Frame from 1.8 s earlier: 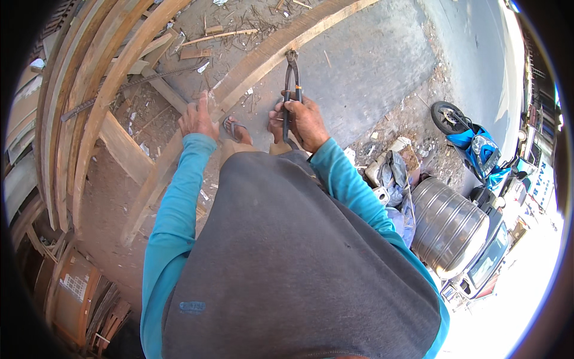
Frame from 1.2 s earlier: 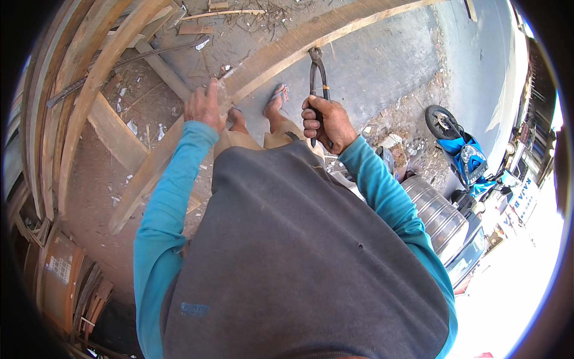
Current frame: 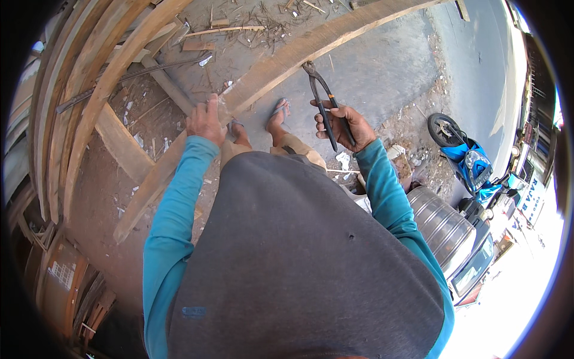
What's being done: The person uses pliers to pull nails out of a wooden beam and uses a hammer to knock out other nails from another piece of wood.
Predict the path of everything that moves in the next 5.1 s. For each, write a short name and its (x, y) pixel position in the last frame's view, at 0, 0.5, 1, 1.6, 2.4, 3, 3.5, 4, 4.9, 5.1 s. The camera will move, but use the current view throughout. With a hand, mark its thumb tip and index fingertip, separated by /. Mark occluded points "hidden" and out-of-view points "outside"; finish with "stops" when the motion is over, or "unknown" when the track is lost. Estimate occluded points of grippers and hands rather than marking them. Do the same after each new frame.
black pincer pliers with orange band: (325, 99) (313, 100) (288, 94) (325, 109) (288, 101) (333, 109) (291, 99) (289, 81) (306, 111) (322, 90)
long narrow wooden beam with nail holes: (302, 50) (303, 55) (298, 47) (308, 58) (303, 61) (313, 60) (305, 56) (301, 48) (259, 77) (286, 53)
left hand: (221, 128)/(213, 95) (224, 132)/(216, 97) (218, 123)/(211, 91) (228, 136)/(220, 103) (233, 138)/(224, 108) (237, 136)/(228, 106) (234, 133)/(224, 104) (228, 119)/(228, 93) (187, 168)/(180, 140) (184, 162)/(179, 141)
right hand: (333, 108)/(315, 103) (304, 109)/(300, 122) (272, 104)/(269, 111) (320, 116)/(310, 125) (278, 104)/(266, 116) (331, 109)/(318, 114) (277, 106)/(273, 112) (279, 92)/(281, 94) (309, 116)/(302, 112) (315, 114)/(319, 92)

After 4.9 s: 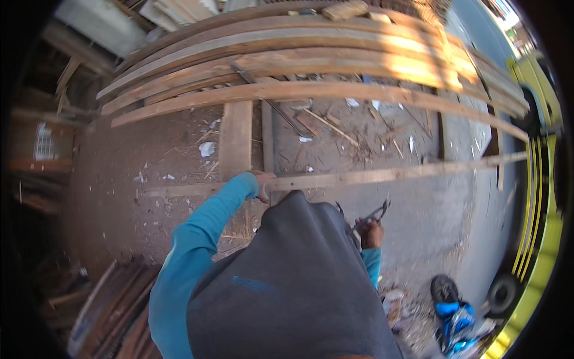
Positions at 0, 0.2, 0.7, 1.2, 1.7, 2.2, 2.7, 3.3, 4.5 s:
black pincer pliers with orange band: (370, 218) (397, 204) (362, 215) (358, 204) (365, 199) (355, 211) (346, 218) (354, 222) (327, 209)
long narrow wooden beam with nail holes: (361, 177) (384, 172) (376, 180) (387, 175) (379, 172) (375, 176) (357, 181) (354, 181) (351, 182)
left hand: (268, 197)/(275, 176) (266, 192)/(275, 176) (277, 193)/(287, 171) (270, 189)/(278, 166) (273, 185)/(280, 166) (270, 189)/(280, 167) (274, 195)/(284, 170) (280, 197)/(290, 172) (278, 196)/(289, 172)
right hand: (371, 222)/(366, 217) (387, 216)/(393, 206) (355, 224)/(360, 215) (352, 214)/(351, 210) (358, 212)/(360, 205) (351, 224)/(346, 218) (344, 232)/(339, 223) (353, 230)/(346, 222) (319, 211)/(317, 209)

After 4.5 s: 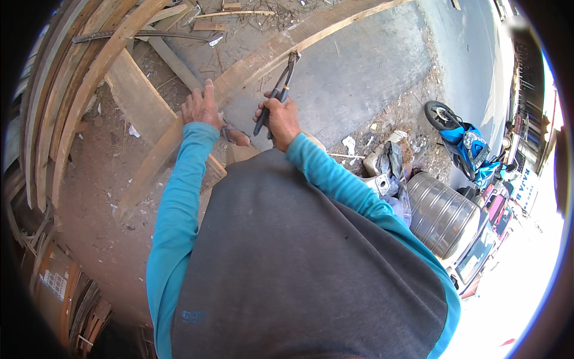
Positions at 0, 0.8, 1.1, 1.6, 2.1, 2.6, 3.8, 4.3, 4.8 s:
black pincer pliers with orange band: (279, 88) (317, 89) (323, 87) (303, 90) (281, 93) (322, 88) (341, 40) (276, 122) (254, 133)
long narrow wooden beam with nail holes: (287, 42) (292, 42) (291, 43) (289, 45) (289, 44) (292, 42) (293, 44) (277, 54) (282, 49)
left hand: (218, 114)/(209, 80) (219, 115)/(211, 82) (219, 116)/(209, 83) (221, 117)/(211, 85) (219, 114)/(212, 84) (219, 116)/(211, 84) (213, 125)/(187, 95) (162, 182)/(143, 160) (161, 178)/(145, 153)
right hand: (271, 96)/(268, 95) (325, 100)/(309, 91) (336, 93)/(315, 88) (295, 103)/(295, 114) (269, 101)/(264, 105) (327, 91)/(312, 98) (339, 53)/(326, 42) (284, 146)/(273, 135) (258, 155)/(252, 141)

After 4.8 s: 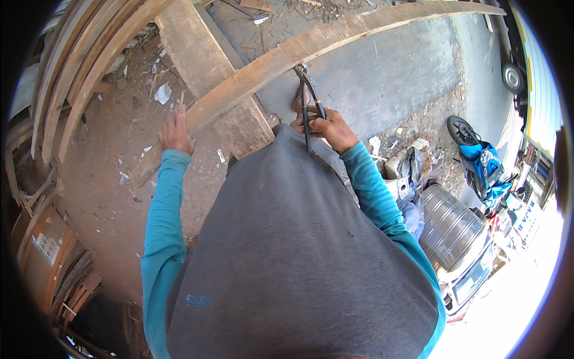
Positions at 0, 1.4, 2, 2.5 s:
black pincer pliers with orange band: (311, 102) (308, 100) (256, 94) (206, 123)
long narrow wooden beam with nail holes: (353, 28) (342, 24) (310, 21) (310, 21)
left hand: (192, 139)/(182, 107) (187, 135)/(184, 104) (199, 114)/(184, 89) (206, 129)/(201, 107)
right hand: (314, 123)/(306, 111) (303, 114)/(300, 116) (257, 118)/(262, 108) (227, 139)/(217, 117)

